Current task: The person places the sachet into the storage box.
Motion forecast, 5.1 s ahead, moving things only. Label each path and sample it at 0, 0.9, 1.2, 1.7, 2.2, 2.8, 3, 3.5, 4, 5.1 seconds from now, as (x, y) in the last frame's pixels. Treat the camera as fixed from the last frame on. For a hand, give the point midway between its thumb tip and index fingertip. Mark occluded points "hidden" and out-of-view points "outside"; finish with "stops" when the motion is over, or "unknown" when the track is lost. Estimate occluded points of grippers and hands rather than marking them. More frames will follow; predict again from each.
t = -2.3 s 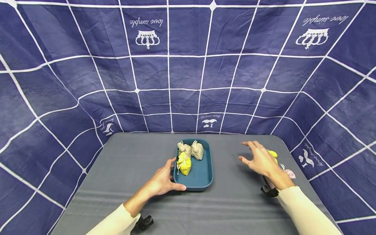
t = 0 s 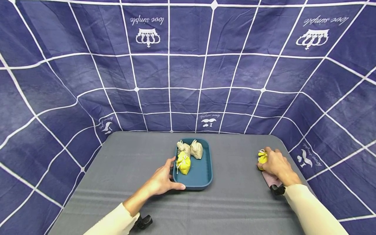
yellow drawstring sachet: (263, 159) (258, 156) (258, 154) (255, 151) (249, 151) (241, 152) (238, 152) (231, 152) (222, 151) (205, 155)
right hand: (262, 160) (257, 157) (255, 155) (253, 152) (247, 151) (237, 152) (235, 151) (228, 150) (219, 151) (201, 155)

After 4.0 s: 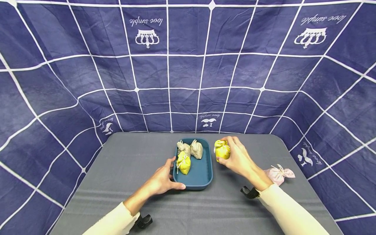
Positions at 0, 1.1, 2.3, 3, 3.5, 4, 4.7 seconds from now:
yellow drawstring sachet: (222, 151) (205, 154) (197, 163) stops
right hand: (219, 150) (201, 155) (193, 160) (195, 159) (207, 161) (226, 164) (247, 167)

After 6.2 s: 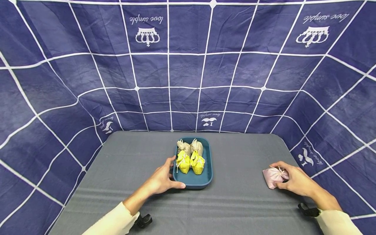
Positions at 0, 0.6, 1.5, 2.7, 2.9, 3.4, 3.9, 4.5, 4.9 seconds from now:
pink drawstring sachet: (274, 177) (268, 175) (261, 174) (257, 168) (255, 167) (250, 164) (243, 163) (233, 162) (226, 162)
right hand: (272, 178) (267, 178) (258, 177) (253, 167) (252, 167) (246, 164) (239, 162) (228, 161) (222, 161)

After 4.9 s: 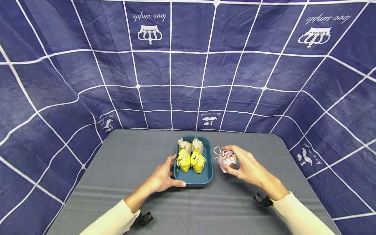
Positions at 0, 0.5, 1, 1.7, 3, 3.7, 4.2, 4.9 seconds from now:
pink drawstring sachet: (227, 161) (220, 161) (212, 161) (200, 162) (184, 173) stops
right hand: (223, 160) (215, 160) (206, 161) (194, 162) (187, 167) (195, 163) (205, 162) (222, 164)

